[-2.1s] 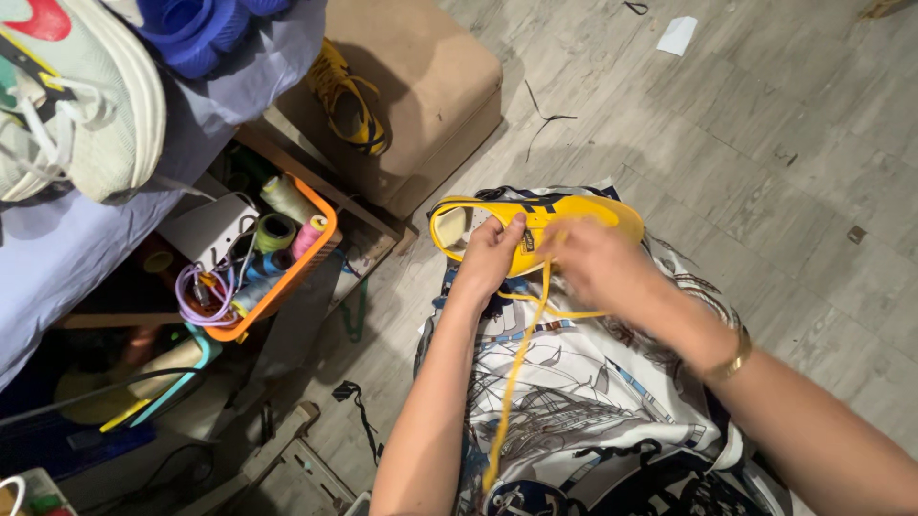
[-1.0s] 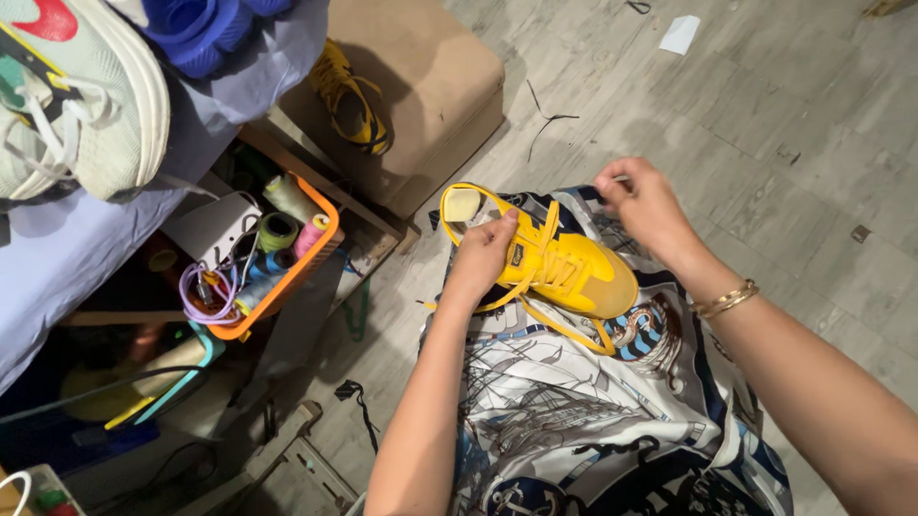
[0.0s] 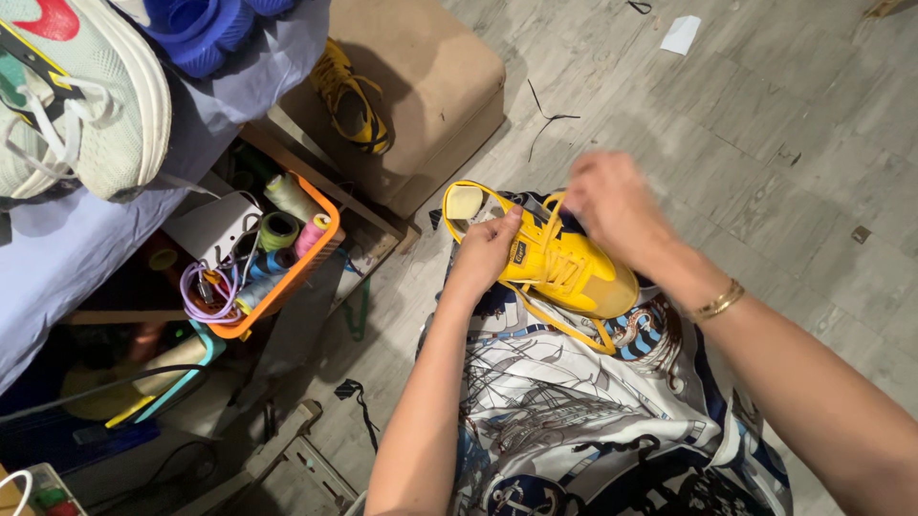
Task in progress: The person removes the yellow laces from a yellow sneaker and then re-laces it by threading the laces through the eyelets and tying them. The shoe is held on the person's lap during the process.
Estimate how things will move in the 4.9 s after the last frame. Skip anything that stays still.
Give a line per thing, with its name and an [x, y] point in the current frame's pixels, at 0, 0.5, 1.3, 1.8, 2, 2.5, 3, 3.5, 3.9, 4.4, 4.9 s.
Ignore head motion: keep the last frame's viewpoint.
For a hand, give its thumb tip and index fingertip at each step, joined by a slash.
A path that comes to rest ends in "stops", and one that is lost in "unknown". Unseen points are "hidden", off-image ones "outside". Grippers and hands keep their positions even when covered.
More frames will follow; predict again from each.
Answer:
yellow sneaker: [545, 261] [547, 262] [542, 234] [542, 232] [541, 232] [545, 237] [546, 234] [544, 234] [561, 252] [534, 257] [538, 256]
yellow shoelace: [549, 258] [550, 273] [551, 283] [551, 279] [546, 267] [545, 274] [544, 288] [552, 307] [566, 329] [568, 300] [553, 287]
left hand: [518, 210]/[523, 236] [519, 211]/[524, 236] [525, 223]/[532, 236] [530, 210]/[527, 224] [533, 211]/[529, 224] [537, 213]/[533, 227] [537, 211]/[536, 227] [539, 211]/[539, 227] [554, 227]/[548, 242] [523, 250]/[516, 215] [543, 243]/[526, 249]
right hand: [569, 198]/[573, 192] [560, 248]/[558, 236] [555, 261]/[558, 257] [551, 247]/[547, 254] [548, 311]/[541, 299] [548, 325]/[555, 316] [540, 296]/[549, 300] [547, 260]/[563, 276] [575, 279]/[572, 285] [573, 301]/[565, 294] [552, 312]/[556, 311]

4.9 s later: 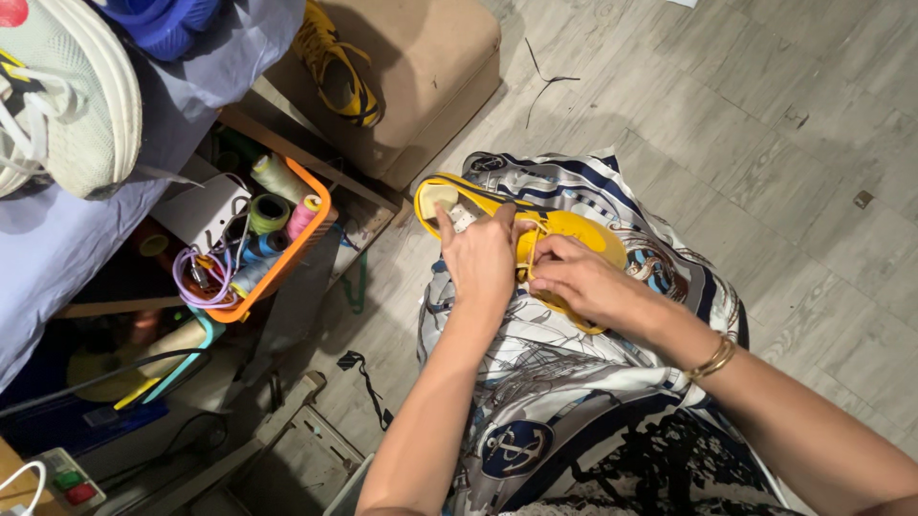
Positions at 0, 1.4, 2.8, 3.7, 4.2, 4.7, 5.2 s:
yellow shoelace: [538, 265] [549, 265] [555, 228] [547, 249] [552, 238] [554, 260] [554, 264]
left hand: [528, 220]/[511, 226] [517, 218]/[518, 181] [521, 220]/[524, 185] [533, 217]/[538, 182] [529, 238]/[533, 202] [525, 261]/[536, 209] [529, 250]/[529, 201]
right hand: [536, 291]/[542, 289] [564, 201]/[565, 195] [606, 159]/[592, 134] [556, 201]/[557, 195] [572, 198]/[567, 182] [564, 214]/[559, 207] [563, 253]/[553, 246]

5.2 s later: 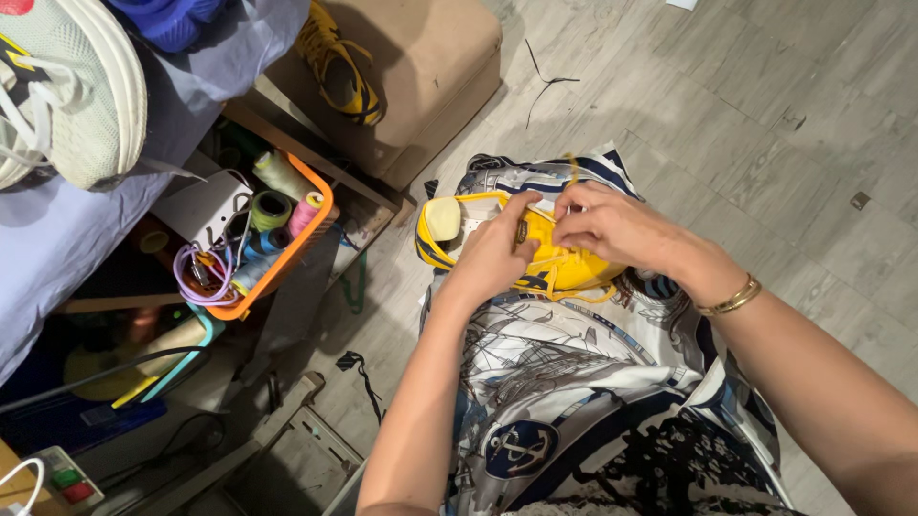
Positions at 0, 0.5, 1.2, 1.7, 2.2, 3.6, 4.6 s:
yellow shoelace: [559, 261] [554, 260] [569, 221] [547, 259] [549, 241] [552, 228] [572, 195]
left hand: [534, 247]/[535, 198] [533, 250]/[538, 198] [533, 251]/[539, 198] [532, 251]/[538, 199] [533, 251]/[541, 202] [541, 268]/[540, 183] [539, 270]/[515, 166]
right hand: [568, 250]/[559, 243] [571, 236]/[559, 226] [603, 176]/[599, 171] [582, 248]/[561, 242] [584, 258]/[559, 249] [568, 243]/[562, 233] [556, 238]/[557, 230]

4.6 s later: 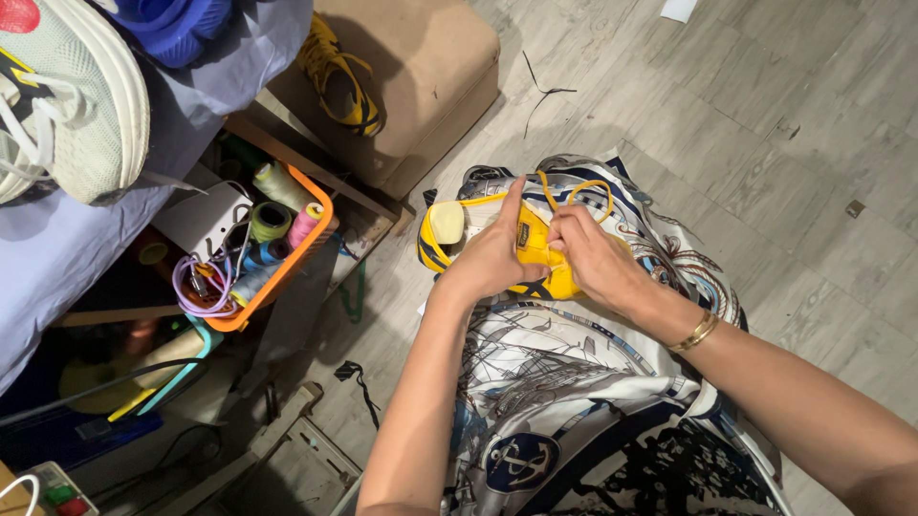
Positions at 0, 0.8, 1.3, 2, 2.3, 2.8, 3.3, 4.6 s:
yellow shoelace: [574, 204] [562, 221] [554, 221] [558, 222] [560, 242] [557, 260] [543, 293] [542, 308]
left hand: [542, 278]/[516, 175] [546, 255]/[521, 217] [532, 244]/[529, 180] [532, 225]/[520, 207] [528, 230]/[514, 218] [539, 225]/[516, 219] stops
right hand: [559, 246]/[559, 238] [568, 247]/[562, 236] [562, 248]/[566, 242] [560, 247]/[569, 247] [565, 336]/[561, 334] [550, 266]/[561, 272] [546, 253]/[574, 259] [556, 252]/[576, 263]

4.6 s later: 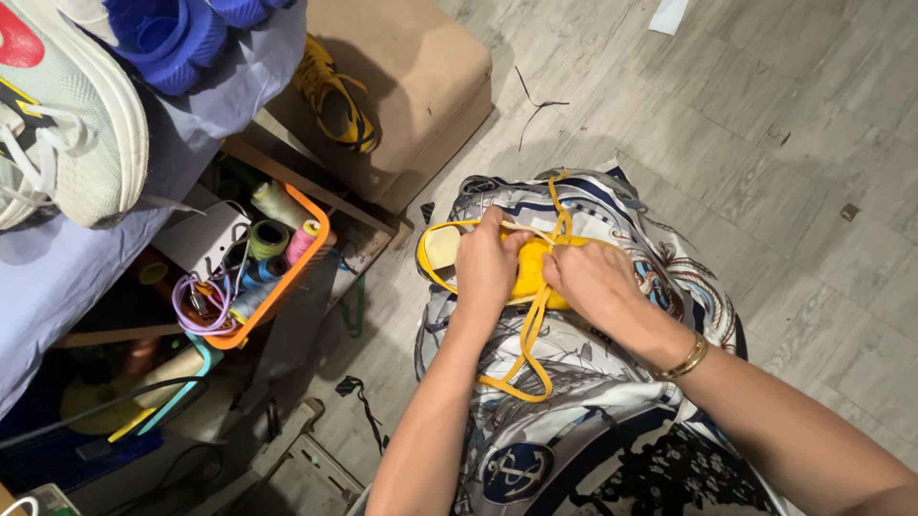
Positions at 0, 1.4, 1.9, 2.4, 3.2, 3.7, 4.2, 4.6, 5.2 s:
yellow sneaker: [525, 264] [530, 258] [529, 261] [531, 260] [523, 241] stops
yellow shoelace: [535, 315] [557, 261] [556, 258] [552, 264] [546, 250] [546, 259] [557, 270] [573, 301] [571, 303]
left hand: [530, 230]/[504, 229] [532, 283]/[533, 211] [534, 287]/[535, 223] [530, 262]/[542, 226] [527, 232]/[518, 191] stops
right hand: [547, 259]/[568, 269] [577, 271]/[578, 266] [573, 249]/[589, 244] [564, 292]/[562, 287] [564, 248]/[548, 253] [577, 310]/[580, 323] [554, 265]/[554, 264] [586, 295]/[588, 296] [565, 236]/[572, 238]

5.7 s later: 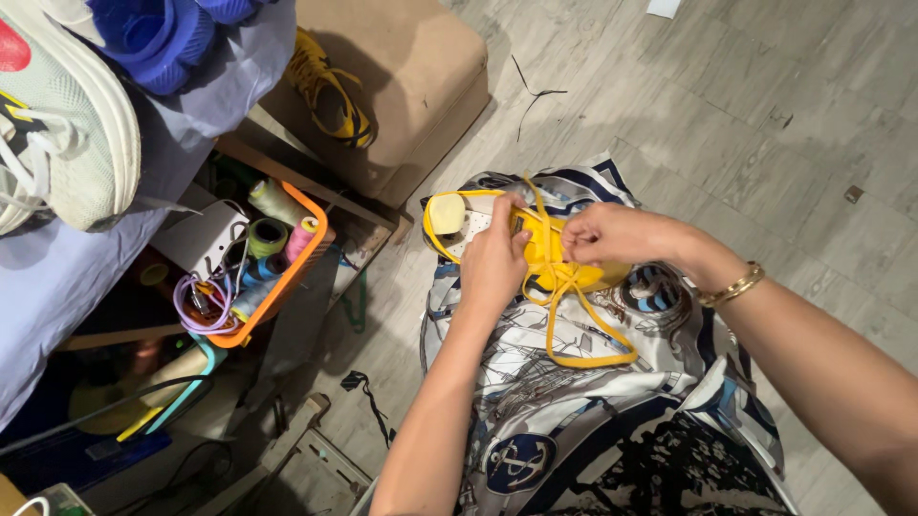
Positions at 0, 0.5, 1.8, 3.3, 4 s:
yellow shoelace: [568, 291] [559, 288] [554, 233] stops
left hand: [527, 232]/[517, 198] [532, 216]/[524, 201] [526, 214]/[501, 169] [536, 275]/[531, 180] [539, 267]/[529, 178]
right hand: [578, 257]/[576, 258] [564, 298]/[563, 293] [564, 260]/[574, 241] [575, 253]/[569, 243] [571, 245]/[568, 237]

